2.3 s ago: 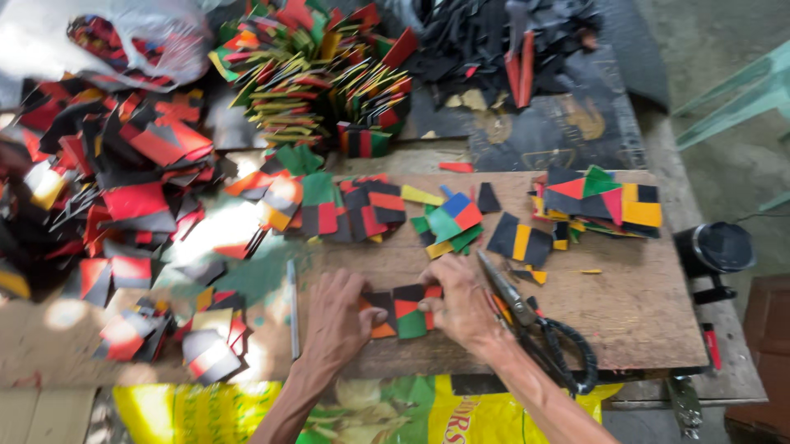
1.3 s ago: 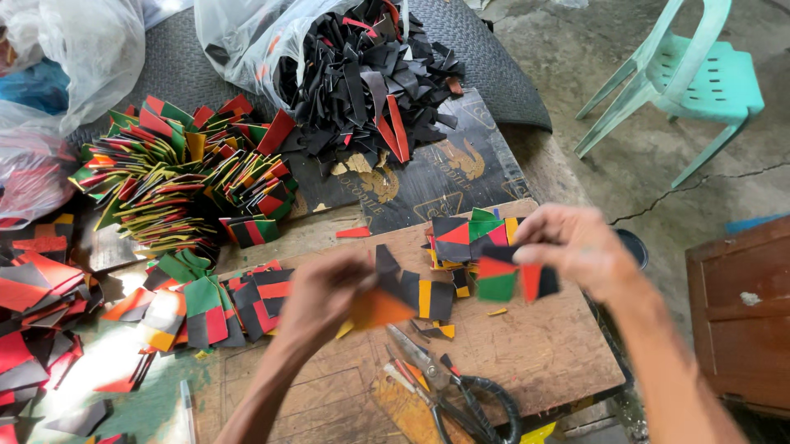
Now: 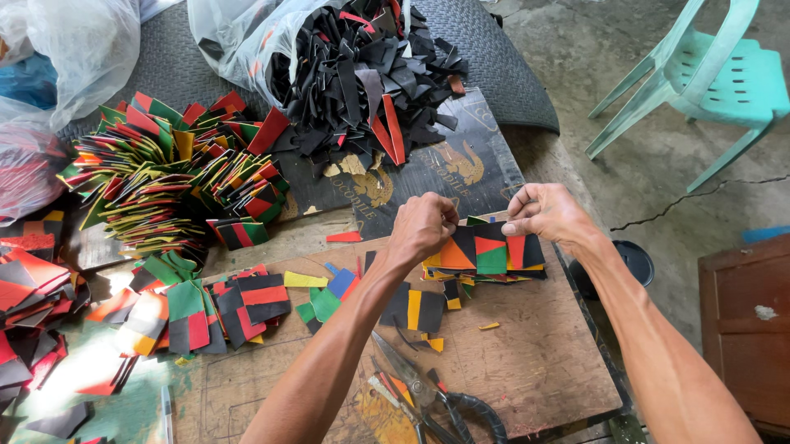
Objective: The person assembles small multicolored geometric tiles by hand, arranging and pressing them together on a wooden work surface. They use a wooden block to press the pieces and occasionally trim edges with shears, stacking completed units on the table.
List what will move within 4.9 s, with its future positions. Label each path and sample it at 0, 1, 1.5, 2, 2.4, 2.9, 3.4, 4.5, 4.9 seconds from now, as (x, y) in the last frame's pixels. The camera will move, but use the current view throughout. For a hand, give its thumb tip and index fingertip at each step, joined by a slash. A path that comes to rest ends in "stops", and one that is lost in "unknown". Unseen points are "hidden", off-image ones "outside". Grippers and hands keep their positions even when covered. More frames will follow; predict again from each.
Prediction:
left hand: (447, 226)/(454, 223) (450, 224)/(458, 216) (449, 224)/(457, 218) (485, 256)/(485, 216) (491, 278)/(496, 232) (490, 279)/(495, 238) (490, 280)/(495, 237) (294, 377)/(301, 368) outside
right hand: (507, 230)/(512, 215) (509, 229)/(513, 213) (510, 230)/(514, 214) (534, 245)/(537, 211) (535, 277)/(530, 230) (529, 274)/(519, 239) (533, 274)/(516, 246) (566, 326)/(567, 313) outside/(459, 397)

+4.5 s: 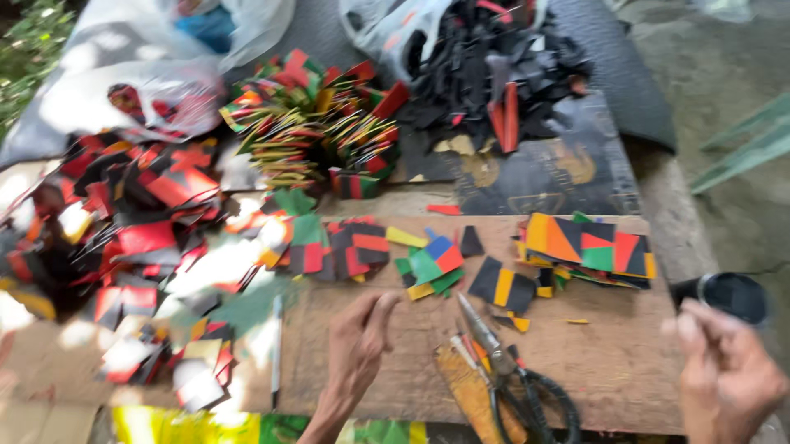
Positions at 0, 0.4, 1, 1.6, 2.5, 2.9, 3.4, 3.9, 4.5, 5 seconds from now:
black-handled shears: (507, 368) (497, 368) (667, 415) (644, 390) (629, 393) stops
flat worn wooden block: (472, 392) (472, 392) (472, 392) (472, 392) (485, 434) (381, 382) (392, 320) (391, 316) (379, 306) (365, 306)
black tile with yellow stripe: (502, 286) (502, 286) (502, 286) (480, 279) (481, 281) (481, 281) (481, 281) (475, 304) (514, 306) hidden
green, blue and red tile: (436, 259) (436, 259) (436, 259) (436, 259) (436, 259) (436, 259) (436, 259) (436, 259) (436, 259) (394, 264)
small black and yellow scrap: (515, 323) (515, 323) (515, 323) (532, 339) (565, 369) (504, 392) stops
left hand: (390, 307)/(395, 303) (364, 390)/(364, 377) (504, 307)/(498, 290) (545, 297)/(539, 293) (462, 421)/(460, 391) (346, 397)/(335, 347) (370, 348)/(363, 334) (370, 341)/(361, 334) (361, 339)/(354, 333) (345, 338)/(338, 332)
right hand: (664, 323)/(668, 312) (516, 413)/(532, 367) outside (628, 408)/(641, 390) (504, 345)/(480, 327) (476, 406)/(468, 380) (490, 366)/(486, 335) (480, 326)/(480, 298) (468, 287)/(445, 269) (442, 257)/(421, 240)

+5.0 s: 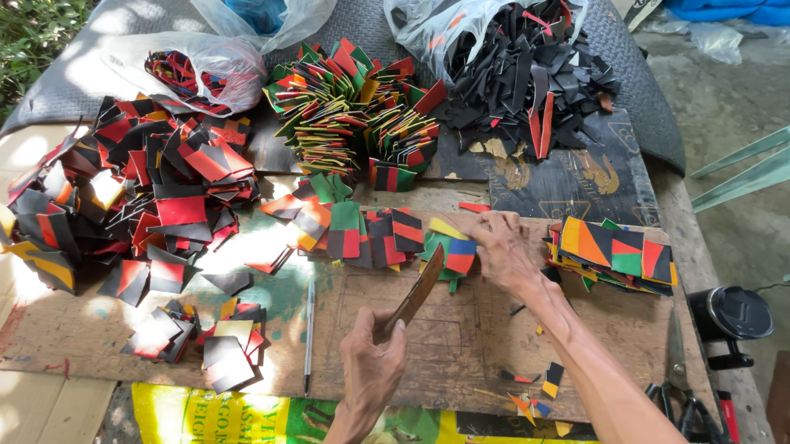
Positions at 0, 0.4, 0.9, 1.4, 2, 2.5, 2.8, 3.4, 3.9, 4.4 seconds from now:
flat worn wooden block: (415, 294) (421, 301) (427, 300) (429, 311) (431, 321) (432, 319) (437, 309) (483, 253) (493, 262) (493, 262)
small yellow strip: (448, 229) (477, 251) (462, 243) stops
thin red scrap strip: hidden (481, 279) (507, 339) (536, 386) (536, 386) (536, 386) (536, 386) (536, 386) hidden hidden
left hand: (398, 323)/(390, 317) (404, 328)/(396, 320) (409, 326)/(404, 320) (410, 343)/(403, 335) (413, 350)/(404, 345) (414, 350)/(406, 344) (419, 338)/(411, 332) (468, 284)/(469, 268) (504, 401)/(493, 357) (400, 387)/(401, 372)
right hand: (484, 252)/(465, 235) (505, 272)/(488, 263) (515, 285)/(499, 284) (581, 360)/(557, 345) (556, 361)/(540, 321) (538, 335)/(534, 314) (521, 316)/(518, 303) (571, 360)/(553, 344) (540, 409)/(525, 382) (528, 404)/(518, 395)

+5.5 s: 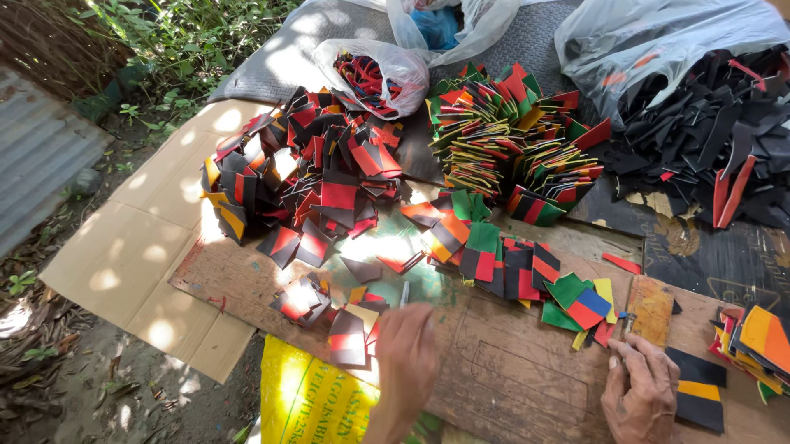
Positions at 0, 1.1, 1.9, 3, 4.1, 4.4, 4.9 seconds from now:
green-topped black and red tile: (479, 252) (479, 252) (539, 394) (536, 381) (540, 378) (533, 387) (533, 387)
left hand: (428, 327)/(428, 311) (501, 341)/(503, 314) (497, 399)/(508, 361) (503, 399)/(515, 354) (510, 395)/(519, 352) (489, 376)/(488, 358) (392, 288)/(390, 273)
right hand: (614, 360)/(615, 342) (619, 399)/(617, 386) (566, 435)/(569, 410) (550, 431)/(563, 391) (567, 424)/(570, 401) stops

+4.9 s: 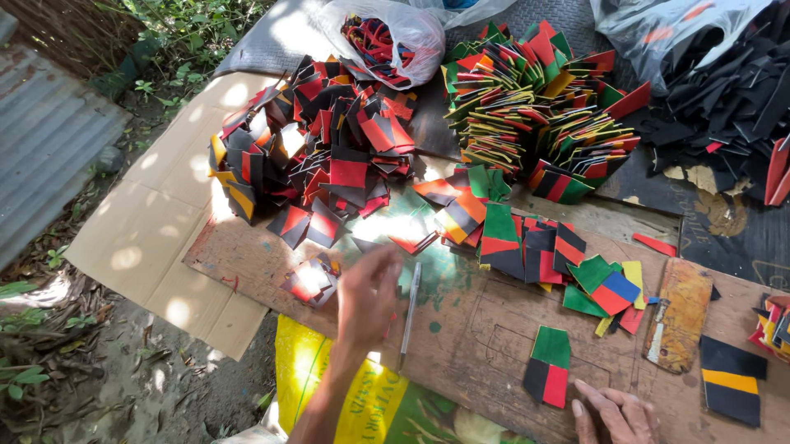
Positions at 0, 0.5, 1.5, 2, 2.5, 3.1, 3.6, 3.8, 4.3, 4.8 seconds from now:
green-topped black and red tile: (548, 366) (548, 366) (548, 366) (548, 366) (536, 362) stops
yellow, black and orange striped tile: (460, 218) (457, 214) (522, 323) (603, 403) (600, 398) (589, 392) (585, 386) (579, 384) (583, 385) (590, 386)
left hand: (397, 269)/(395, 253) (460, 235)/(445, 197) (515, 298)/(523, 265) (559, 359)/(563, 321) (540, 403)/(546, 358) (541, 403)/(547, 358) (541, 405)/(547, 358) (532, 406)/(541, 356) stops
right hand: (578, 403)/(583, 384) (574, 403)/(578, 383) (604, 403)/(608, 373) outside/(666, 423) (596, 439)/(621, 375) (606, 443)/(639, 375) (587, 424)/(615, 361) (580, 423)/(608, 359) (586, 424)/(611, 358) (594, 427)/(595, 379)

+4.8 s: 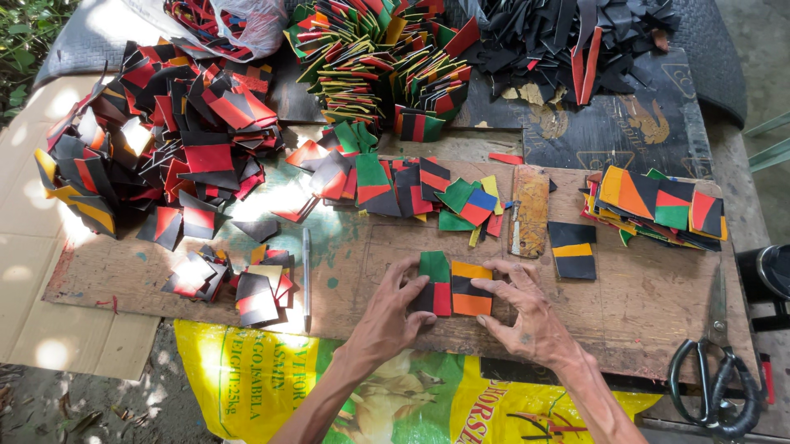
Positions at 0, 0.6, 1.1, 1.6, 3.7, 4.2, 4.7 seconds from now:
black tile with wide red band: (209, 160) (209, 160) (209, 160) (209, 160) (210, 161) (185, 176) (187, 166)
left hand: (433, 320)/(427, 278) (432, 317)/(427, 277) (433, 321)/(429, 279) (409, 322)/(403, 294) (200, 169)/(184, 167) (159, 183)/(146, 176) (156, 182)/(135, 157)
right hand: (482, 321)/(474, 282) (480, 320)/(474, 284) (472, 312)/(456, 276) (479, 315)/(449, 279) unknown

